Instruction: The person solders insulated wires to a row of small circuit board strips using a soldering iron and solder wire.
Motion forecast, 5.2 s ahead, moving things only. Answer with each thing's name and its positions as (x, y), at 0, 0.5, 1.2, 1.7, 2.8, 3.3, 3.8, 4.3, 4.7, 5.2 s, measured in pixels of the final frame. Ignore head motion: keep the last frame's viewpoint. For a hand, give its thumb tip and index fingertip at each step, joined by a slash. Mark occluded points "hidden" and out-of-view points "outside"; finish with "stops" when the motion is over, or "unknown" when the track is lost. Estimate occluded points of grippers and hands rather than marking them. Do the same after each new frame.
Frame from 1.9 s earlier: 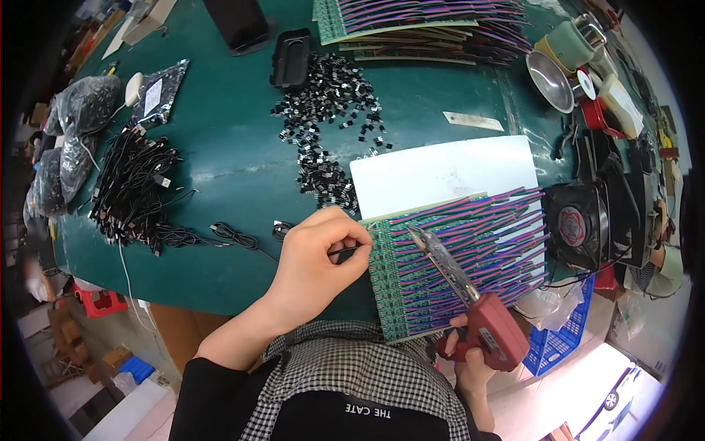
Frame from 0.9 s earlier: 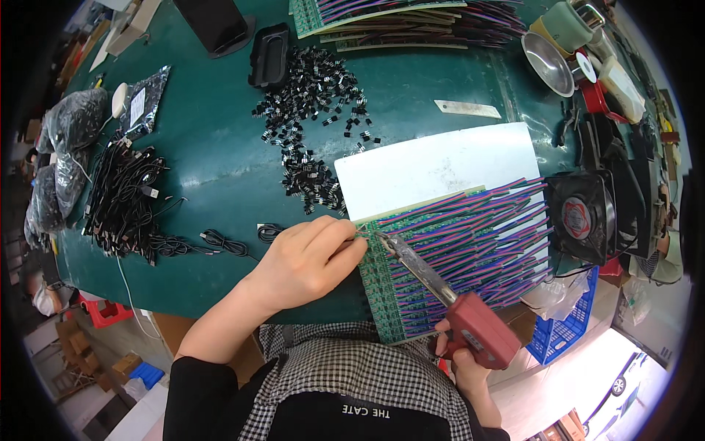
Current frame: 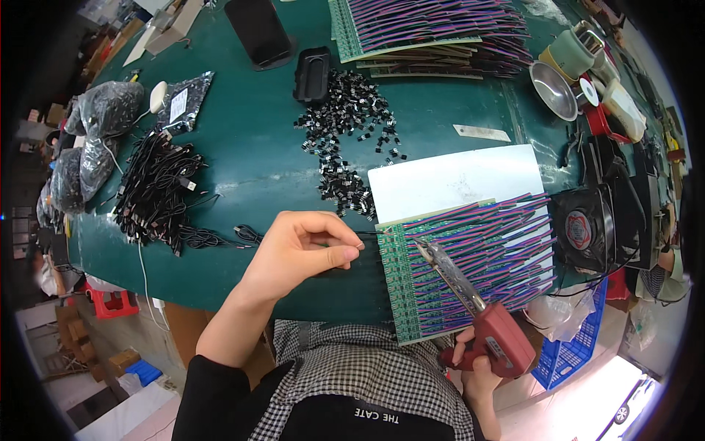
red soldering gun: (493, 327) (489, 321) (480, 317) (476, 318) (477, 328) (474, 330) (474, 331) (479, 322) (485, 319) (482, 324)
black USB cable: (359, 241) (302, 249) (310, 260) (415, 348) (381, 241) stops
left hand: (353, 252)/(362, 246) (376, 247)/(383, 237) (374, 260)/(383, 242) (415, 352)/(416, 345) (378, 240)/(376, 234) stops
right hand: (476, 361)/(473, 322) (468, 355)/(469, 319) (460, 354)/(467, 310) (420, 352)/(451, 304) (440, 358)/(455, 324) (438, 358)/(452, 330) (438, 357)/(448, 334) (449, 353)/(464, 311) (458, 355)/(466, 314) (455, 356)/(466, 313)

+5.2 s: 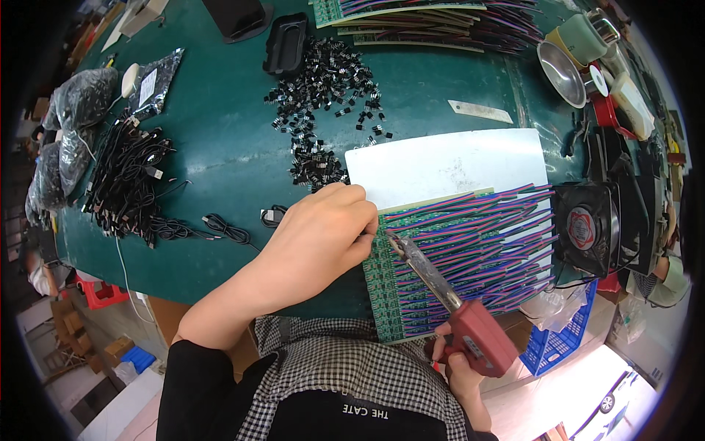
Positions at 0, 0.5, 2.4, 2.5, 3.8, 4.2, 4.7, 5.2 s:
red soldering gun: (471, 324) (463, 326) (480, 329) (480, 329) (466, 332) (462, 334) (465, 334) (488, 328)
black USB cable: (367, 234) (294, 201) (299, 209) stops
black USB cable: (228, 229) (228, 229) (365, 247) (365, 245) (368, 239) (370, 244) (370, 244) (303, 269)
left hand: (363, 237)/(362, 228) (366, 238)/(364, 230) (352, 266)/(366, 250) (351, 265)/(365, 249) (348, 264)/(363, 246) (347, 267)/(366, 248) (349, 262)/(360, 250) (216, 244)/(223, 226)
right hand: (441, 358)/(455, 310) (427, 354)/(440, 326) (455, 368)/(458, 322) (454, 367)/(458, 322) (440, 363)/(442, 327) (425, 361)/(440, 332) (427, 363)/(444, 325) (471, 362)/(477, 320)

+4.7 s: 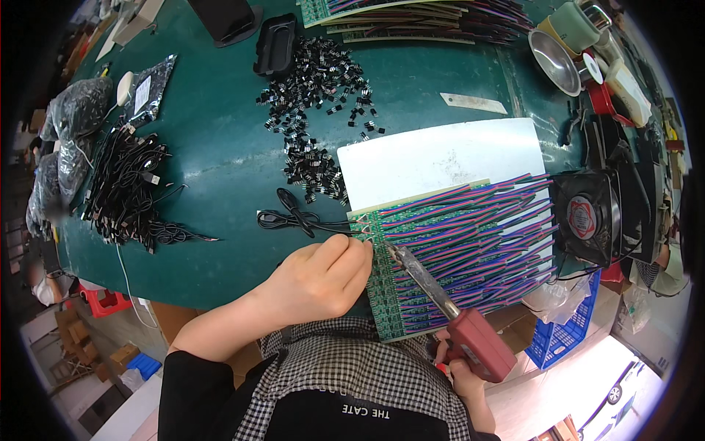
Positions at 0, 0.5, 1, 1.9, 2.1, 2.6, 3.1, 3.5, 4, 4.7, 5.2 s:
red soldering gun: (469, 331) (492, 323) (488, 327) (461, 318) (451, 320) (469, 311) (498, 323) (472, 337) (463, 337) (467, 338) (462, 340)
black USB cable: (369, 241) (298, 268) stops
black USB cable: hidden hidden (235, 223) (402, 345) (398, 348) (399, 342) (265, 266) (292, 223) (291, 223) (292, 224) (289, 234)
left hand: (348, 261)/(359, 248) (215, 247)/(221, 228) (233, 226)/(233, 217) (406, 356)/(401, 352) (400, 356)/(400, 353) (402, 355)/(400, 350) (359, 309)/(369, 309) (350, 264)/(366, 251) (351, 263)/(368, 249) (351, 263)/(368, 249) (352, 266)/(363, 256)
right hand: (431, 361)/(447, 322) (476, 359)/(481, 316) (468, 363)/(473, 316) (410, 351)/(443, 298) (414, 352)/(454, 298) (411, 354)/(452, 297) (450, 360)/(467, 319) (436, 365)/(449, 326) (426, 366)/(448, 326) (431, 371)/(450, 324) (427, 367)/(439, 339)

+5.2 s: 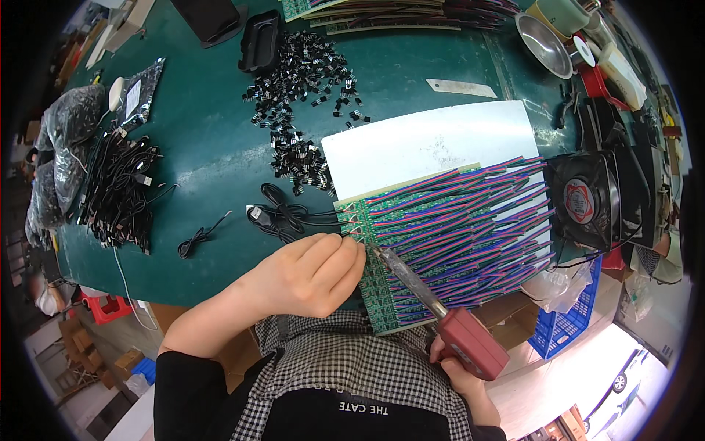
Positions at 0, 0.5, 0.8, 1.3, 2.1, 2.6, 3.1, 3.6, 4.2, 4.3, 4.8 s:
red soldering gun: (459, 330) (473, 327) (486, 324) (484, 323) (464, 295) (473, 290) (471, 289) (481, 318) (465, 330) (465, 329) (473, 331)
black USB cable: (197, 239) (197, 239) (197, 239) (207, 232) (401, 336) (406, 330) (386, 345) (270, 267) stops
left hand: (341, 257)/(351, 246) (338, 257)/(346, 245) (344, 261)/(353, 250) (229, 225)/(226, 221) (401, 338)/(399, 336) (408, 332)/(405, 332) (401, 338)/(407, 335) (354, 255)/(354, 251) stops
right hand: (425, 359)/(436, 329) (443, 359)/(442, 321) (462, 361)/(463, 317) (462, 360)/(464, 318) (409, 336)/(424, 301) (414, 334)/(432, 298) (414, 339)/(429, 307) (439, 353)/(465, 302) (429, 362)/(437, 339) (429, 361)/(439, 333) (436, 362)/(446, 324)

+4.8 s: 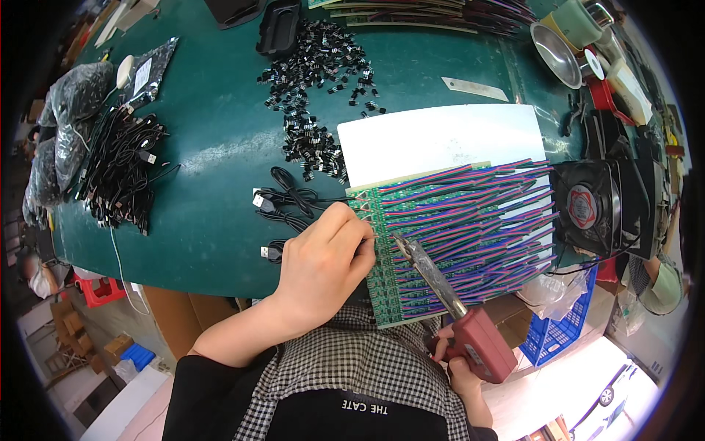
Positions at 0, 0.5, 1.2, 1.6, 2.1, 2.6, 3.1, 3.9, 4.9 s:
red soldering gun: (473, 330) (477, 328) (466, 331) (461, 331) (477, 331) (495, 324) (493, 323) (481, 302) (468, 332)
black USB cable: (277, 251) (274, 249) (302, 174) (302, 173) (298, 174) stops
black USB cable: hidden hidden hidden hidden hidden (139, 173) (147, 166) (417, 331) (288, 195)
left hand: (364, 242)/(361, 239) (366, 242)/(366, 237) (369, 242)/(364, 240) (372, 243)/(365, 239) (370, 243)/(366, 238) (314, 242)/(329, 215) (190, 168)/(191, 164) (406, 334)/(410, 327) (362, 250)/(363, 245)
right hand: (435, 359)/(446, 322) (441, 362)/(454, 317) (433, 361)/(442, 326) (425, 363)/(443, 322) (449, 366)/(458, 319) (477, 358)/(482, 313) (468, 355)/(476, 316) (416, 334)/(435, 304) (432, 358)/(450, 319)

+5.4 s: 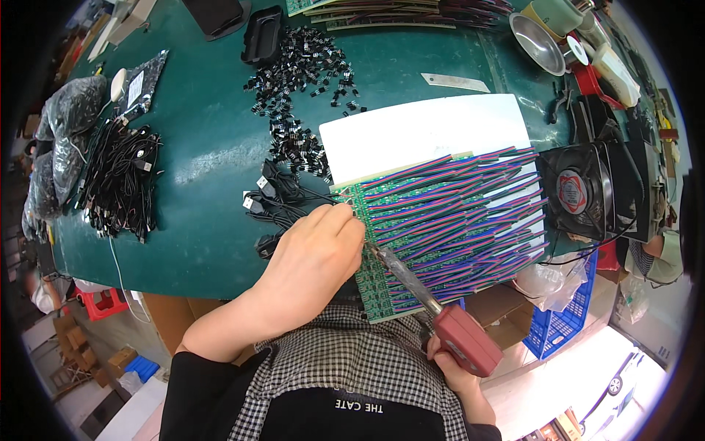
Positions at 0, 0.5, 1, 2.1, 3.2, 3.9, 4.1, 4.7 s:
red soldering gun: (455, 325) (468, 326) (471, 327) (461, 329) (494, 311) (500, 318) (503, 317) (450, 289)
black USB cable: (275, 196) (275, 195) (278, 195) (281, 198) (286, 224) stops
black USB cable: hidden hidden hidden hidden (196, 173) (175, 207) (256, 228) (311, 290)
black USB cable: hidden hidden hidden hidden (151, 228) (160, 217) stops
left hand: (352, 247)/(352, 241) (352, 246)/(351, 241) (354, 250)/(354, 242) (355, 254)/(354, 247) (193, 175)/(188, 170) (230, 149)/(227, 143) (277, 230)/(278, 225) (395, 329)/(396, 321)
right hand: (423, 358)/(441, 315) (430, 353)/(444, 319) (438, 359)/(450, 314) (428, 359)/(439, 324) (472, 345)/(472, 316) (482, 352)/(492, 309) (458, 340)/(480, 311) (394, 327)/(435, 269)

